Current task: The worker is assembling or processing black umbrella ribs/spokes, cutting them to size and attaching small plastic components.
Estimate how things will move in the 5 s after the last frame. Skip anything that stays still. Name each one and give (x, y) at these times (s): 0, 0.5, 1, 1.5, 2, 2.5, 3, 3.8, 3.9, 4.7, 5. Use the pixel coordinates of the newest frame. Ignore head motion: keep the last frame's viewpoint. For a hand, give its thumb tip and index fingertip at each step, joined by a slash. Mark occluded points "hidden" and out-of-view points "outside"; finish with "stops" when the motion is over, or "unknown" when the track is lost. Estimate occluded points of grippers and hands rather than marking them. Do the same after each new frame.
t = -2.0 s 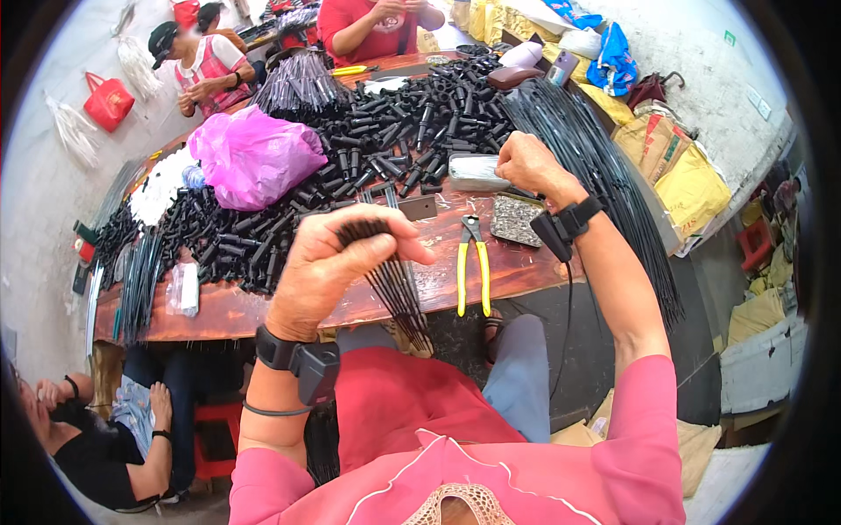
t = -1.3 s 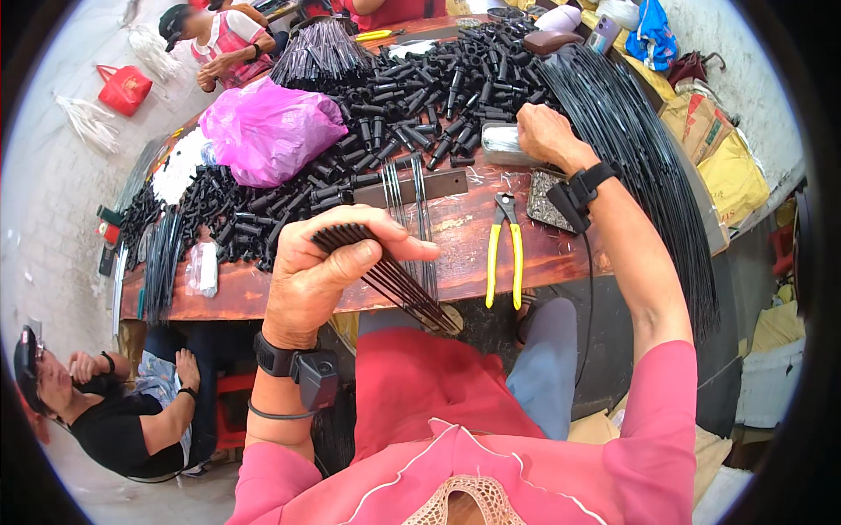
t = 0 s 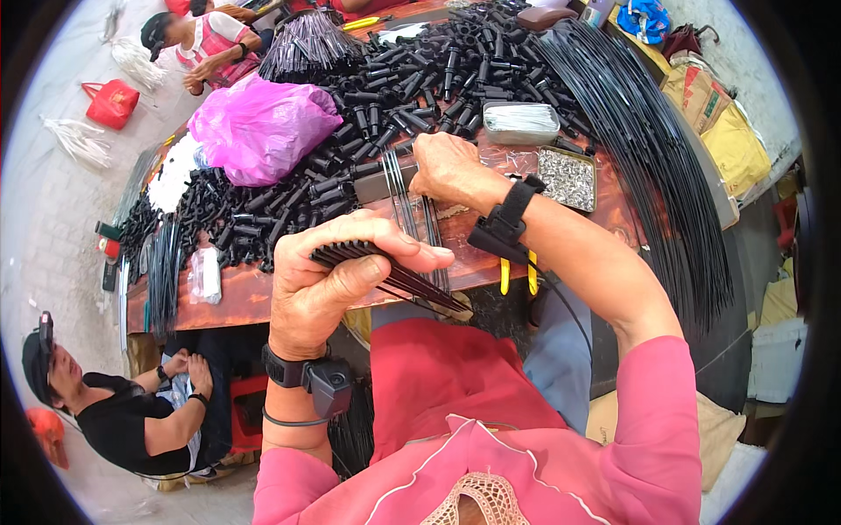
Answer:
bundle of black umbrella ribs: (405, 278) (402, 275) (404, 274) (412, 279) (425, 281) (425, 285) (423, 284) (429, 278) (431, 277) (431, 269) (429, 271)
thin silver wire: hidden hidden hidden hidden (458, 200) (439, 178) (424, 172) (440, 170) (441, 169) (440, 168) (428, 170)
left hand: (382, 266)/(405, 247) (377, 260)/(400, 238) (381, 256)/(403, 237) (396, 253)/(415, 231) (415, 201)/(436, 185) (429, 204)/(453, 190) (428, 203)/(454, 195) (451, 201)/(472, 180) (451, 200)/(471, 180) (460, 198)/(466, 183) (459, 200)/(468, 187)
right hand: (418, 185)/(431, 167) (423, 171)/(438, 176) (432, 170)/(442, 168) (454, 160)/(451, 149) (507, 227)/(467, 186) (519, 203)/(464, 162) (507, 186)/(448, 167) (512, 158)/(456, 162) (513, 157)/(457, 161) (494, 155)/(446, 158) (473, 168)/(420, 127)

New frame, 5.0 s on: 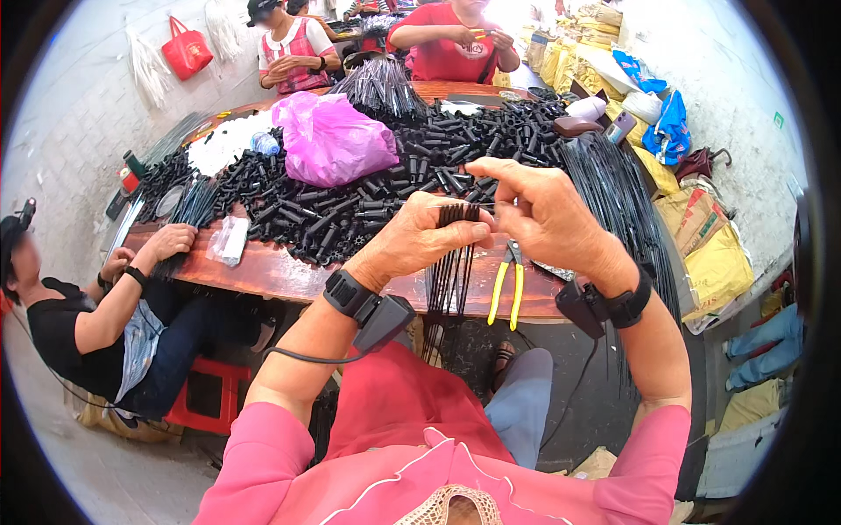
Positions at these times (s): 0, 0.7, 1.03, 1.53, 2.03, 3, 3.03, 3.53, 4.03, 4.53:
bundle of black umbrella ribs: (448, 278) (444, 269) (427, 286) (414, 358) (425, 329) hidden hidden hidden (425, 335) (423, 334)
thin silver wire: (473, 205) (453, 210) (444, 240) (388, 445) (403, 376) hidden hidden hidden (394, 388) (396, 393)
left hand: (485, 232)/(490, 229) (476, 224)/(485, 227) (432, 238)/(426, 202) (449, 269)/(452, 233) (464, 277)/(454, 231) unknown
right hand: (501, 211)/(477, 177) (421, 304)/(423, 282) (413, 308)/(418, 292) (418, 360)/(423, 352) (533, 206)/(538, 205) (483, 217)/(474, 210) (481, 217)/(470, 208) (484, 219)/(464, 208) (484, 208)/(469, 201) (472, 205)/(460, 199)

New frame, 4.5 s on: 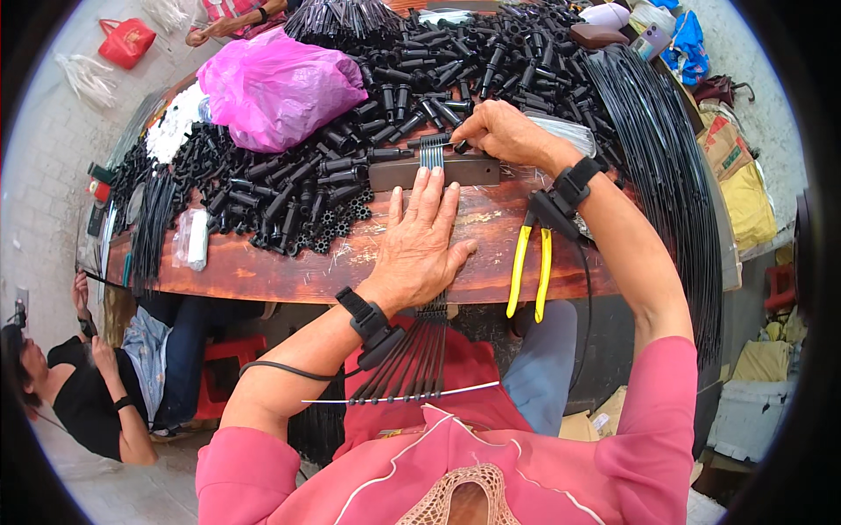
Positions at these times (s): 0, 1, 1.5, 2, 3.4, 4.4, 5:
thin silver wire: (401, 398) hidden hidden (408, 385) (379, 399) (375, 398) hidden
right hand: (473, 140)/(455, 133) (463, 130)/(458, 123) (571, 126)/(564, 125) (501, 143)/(493, 144) (488, 144)/(461, 136) (494, 135)/(450, 132) (491, 136)/(446, 135)

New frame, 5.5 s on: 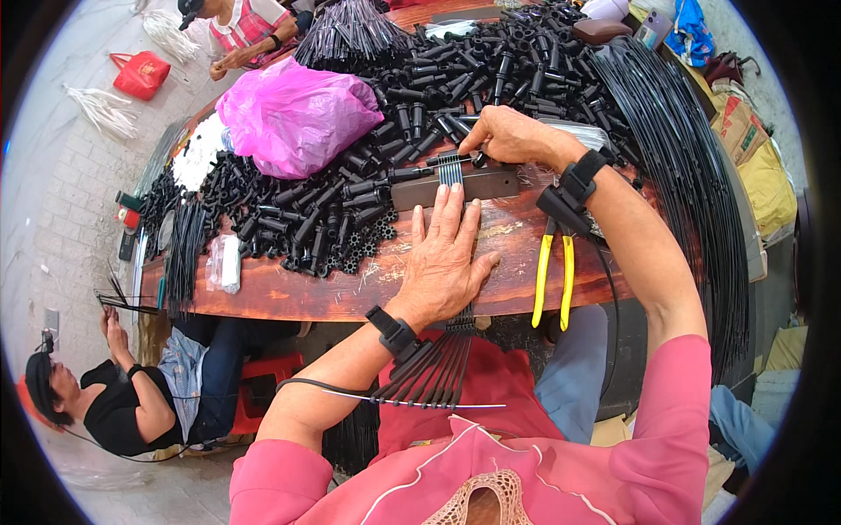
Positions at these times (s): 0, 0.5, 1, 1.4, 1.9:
bundle of black umbrella ribs: hidden hidden (451, 323) (464, 264) (521, 364)
thin silver wire: hidden hidden (428, 340) (451, 122) hidden
thin silver wire: (453, 160) (442, 162) (456, 218) (471, 298) (491, 450)
right hand: (493, 147)/(458, 147) (470, 141)/(445, 137) (484, 383)/(440, 329) (434, 327)/(439, 290) (486, 313)/(493, 192)

